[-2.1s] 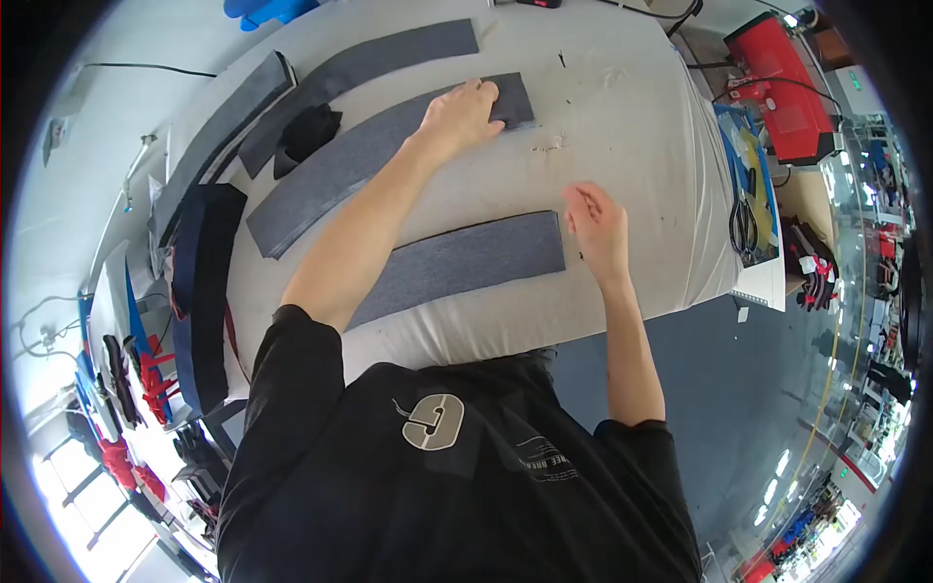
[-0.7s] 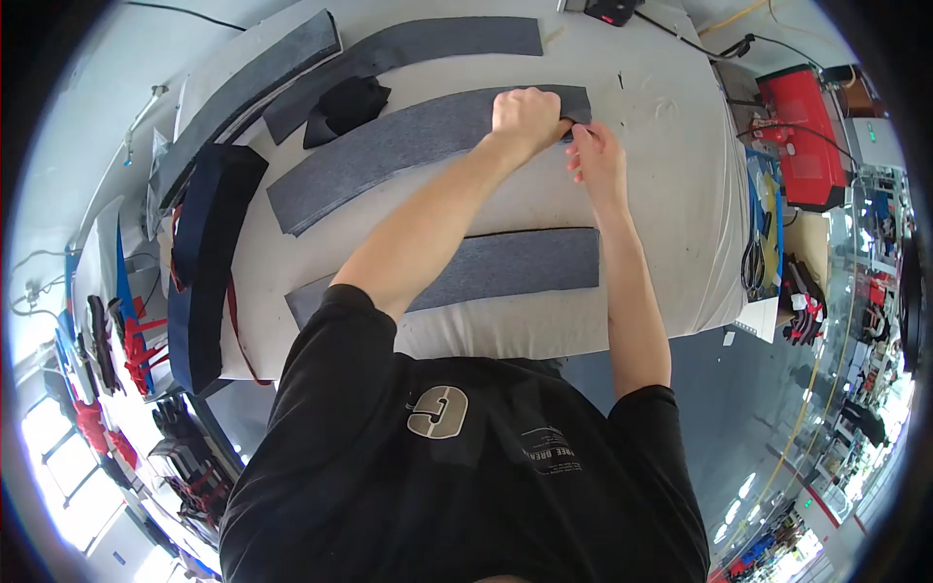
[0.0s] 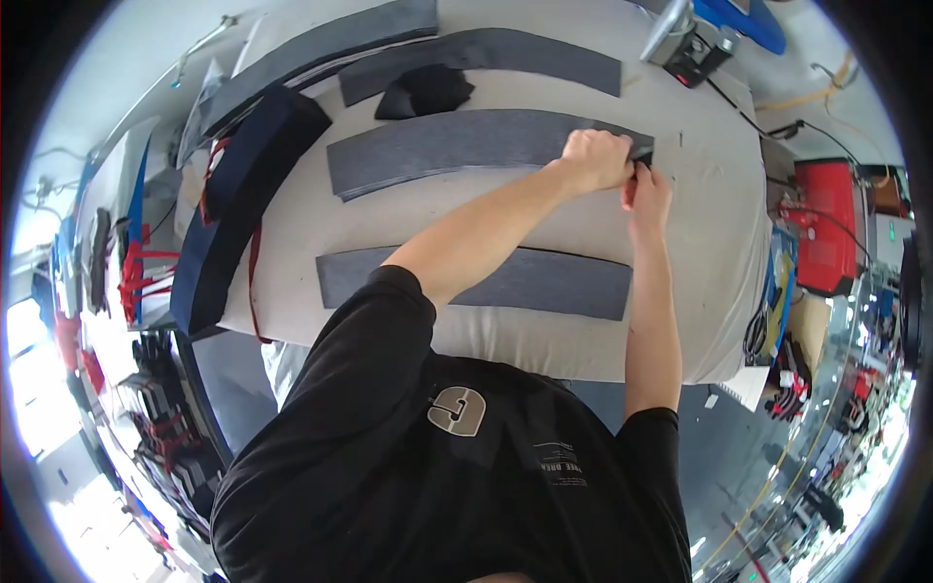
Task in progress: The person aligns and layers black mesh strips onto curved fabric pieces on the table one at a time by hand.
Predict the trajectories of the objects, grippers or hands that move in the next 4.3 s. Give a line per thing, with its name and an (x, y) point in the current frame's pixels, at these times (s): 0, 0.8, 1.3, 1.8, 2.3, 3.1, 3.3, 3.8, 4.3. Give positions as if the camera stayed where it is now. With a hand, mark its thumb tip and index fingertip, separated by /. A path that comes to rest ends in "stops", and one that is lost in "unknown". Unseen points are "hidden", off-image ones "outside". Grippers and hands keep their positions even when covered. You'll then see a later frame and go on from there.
black mesh strip: (424, 92) (419, 84) (439, 127) (447, 227) (474, 279) (475, 311) (467, 273) (467, 266) (481, 268)
left hand: (626, 164)/(609, 159) (375, 75)/(380, 59) (314, 82)/(360, 103) (325, 197)/(331, 187) (324, 283)/(343, 253) (324, 285)/(323, 300) (320, 269)/(325, 278) stops
right hand: (637, 161)/(628, 176) (631, 176)/(631, 151) (428, 248)/(415, 173) (538, 293)/(552, 301) (554, 304)/(555, 305) (593, 336)/(595, 332) (571, 294)/(581, 296) (581, 290)/(588, 290) (617, 279)/(622, 285)

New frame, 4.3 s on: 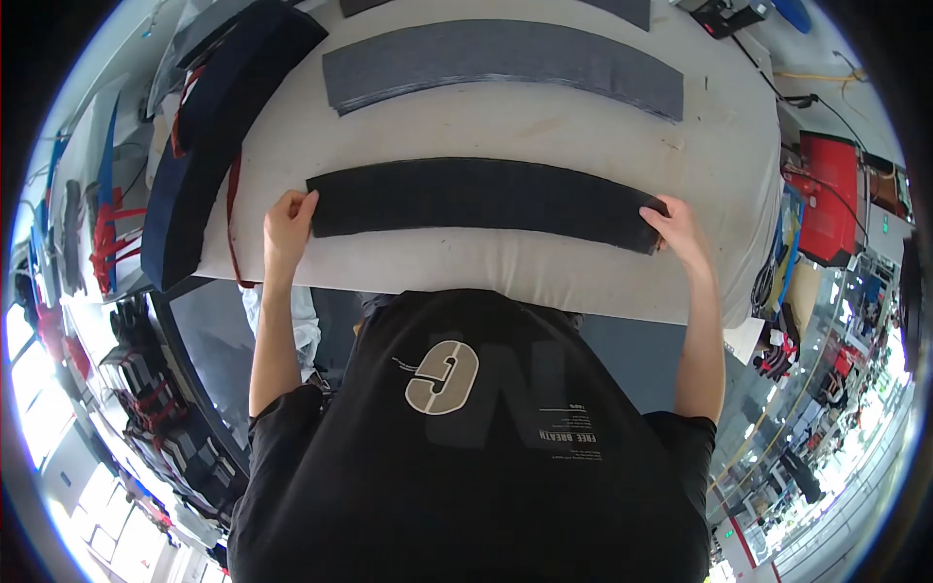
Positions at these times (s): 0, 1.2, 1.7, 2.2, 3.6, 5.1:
curved gray fabric piece: (503, 51) (501, 50) (546, 62) (309, 21) (495, 201) (492, 195)
left hand: (314, 192)/(311, 207) (654, 105)/(645, 90) (608, 8)/(601, 12) outside (315, 215)/(319, 210) (314, 192)/(312, 204)
right hand: (642, 210)/(646, 218) (683, 125)/(677, 121) (665, 108)/(660, 122) (573, 38)/outside (711, 232)/(702, 210) (657, 226)/(657, 232)

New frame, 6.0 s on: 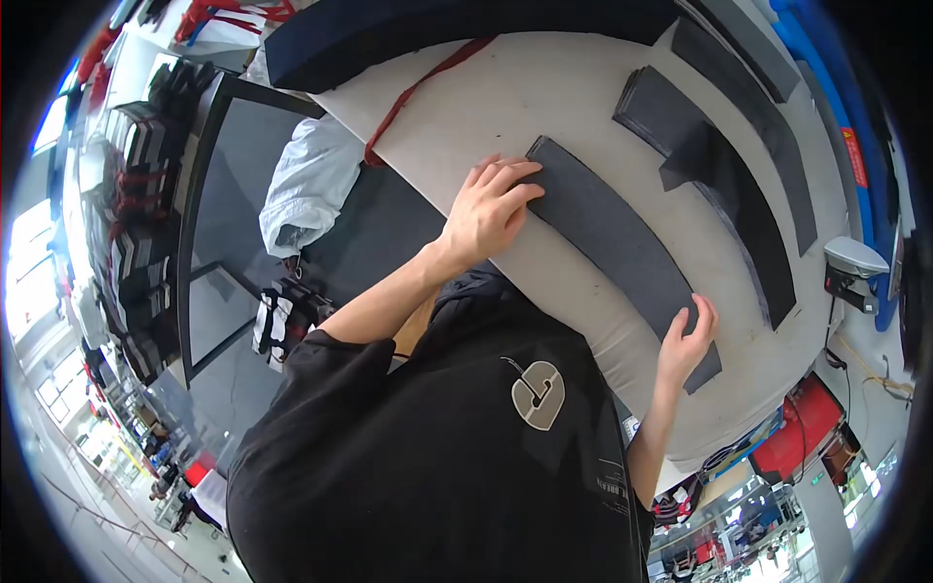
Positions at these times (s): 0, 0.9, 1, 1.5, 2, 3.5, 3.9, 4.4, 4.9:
curved gray fabric piece: (627, 248) (687, 304) (687, 304) (687, 304) (687, 304) hidden hidden hidden hidden
black mesh strip: (736, 197) (749, 207) (759, 211) (776, 225) (793, 310) (635, 266) (634, 263) (635, 269) (636, 270)
left hand: (518, 200)/(536, 191) (696, 130)/(713, 128) (723, 131)/(739, 134) (772, 312)/(808, 281) (711, 356)/(724, 343) (538, 147)/(526, 152) (533, 144)/(517, 146) stops
right hand: (688, 309)/(697, 294) (753, 299)/(763, 285) (770, 283)/(795, 267) (796, 273)/(797, 253) (892, 395)/(898, 355) (699, 369)/(696, 368) (700, 364)/(692, 370) (705, 373)/(700, 374) (697, 375)/(694, 377)

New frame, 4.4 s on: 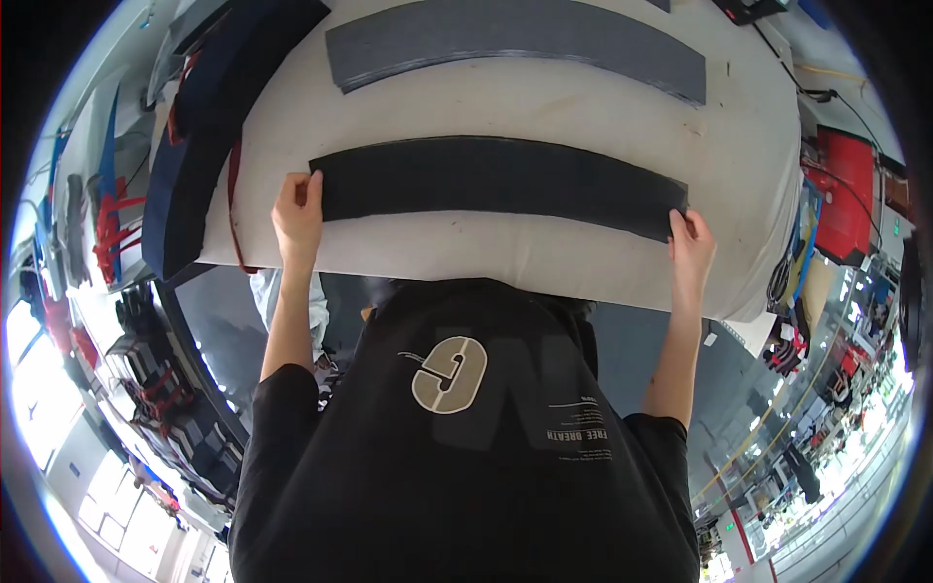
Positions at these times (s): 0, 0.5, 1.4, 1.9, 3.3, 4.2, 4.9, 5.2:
black mesh strip: (499, 175) (505, 174) (521, 178) stops
stack of gray fabric and mesh strips: (513, 34) (513, 34) (522, 31) (514, 75) (512, 85) stops
curved gray fabric piece: (513, 28) (513, 28) (518, 26) (507, 70) (489, 73) (489, 73) outside (681, 33)
left hand: (318, 173)/(311, 183) (315, 171)/(307, 179) (342, 48)/(317, 54) (307, 61)/(292, 44) (653, 130)/(637, 113) (653, 132)/(638, 116) unknown
right hand: (675, 210)/(674, 214) (671, 217)/(672, 221) (683, 52)/(676, 57) (691, 101)/(681, 93) (665, 118)/(665, 120) (669, 127)/(670, 130) (678, 131)/(688, 128) (648, 78)/(651, 39)

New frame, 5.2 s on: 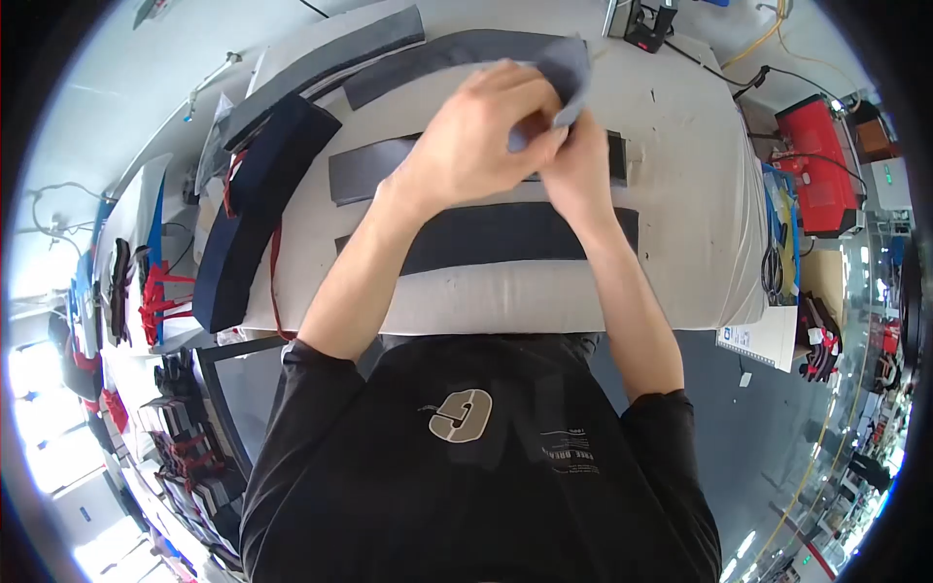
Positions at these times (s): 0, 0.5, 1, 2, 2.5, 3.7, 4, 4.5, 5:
curved gray fabric piece: (561, 80) (338, 76) (446, 190) (475, 241) (489, 239) (487, 238) stops
black mesh strip: (615, 157) (615, 157) (615, 157) (615, 157) (615, 157) (615, 157) (615, 157) (615, 157) (490, 122)
left hand: (547, 124)/(542, 102) (387, 104)/(381, 92) (302, 240)/(307, 236) (344, 261)/(344, 272) (346, 261)/(343, 272) (342, 255)/(340, 266) (339, 257)/(336, 265) (465, 117)/(462, 102) (446, 119)/(450, 106)

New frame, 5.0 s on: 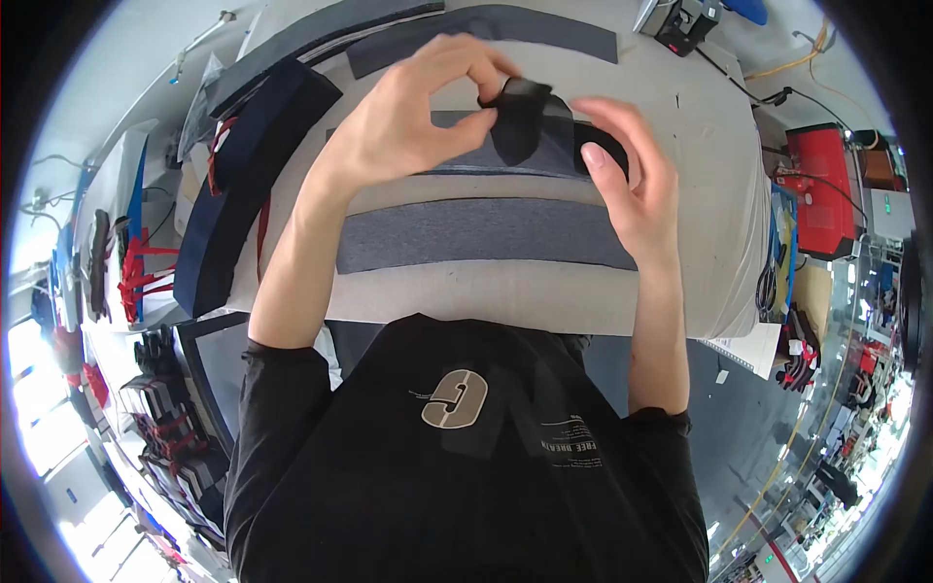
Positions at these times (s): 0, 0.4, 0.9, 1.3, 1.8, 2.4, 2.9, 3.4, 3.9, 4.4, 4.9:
black mesh strip: (534, 122) (514, 150) (408, 188) (406, 127) (563, 85) (494, 226) stops
left hand: (483, 111)/(490, 96) (448, 125)/(508, 73) (326, 162)/(336, 172) (327, 91)/(387, 44) (506, 182)/(512, 179) (366, 231)/(366, 227) (333, 244)/(334, 247) (331, 239)/(333, 244) (343, 245)/(332, 245) (333, 239)/(328, 244) (329, 227)/(323, 235)
right hand: (589, 150)/(583, 112) (559, 117)/(517, 82) (499, 213)/(477, 179) (421, 126)/(427, 122) unknown

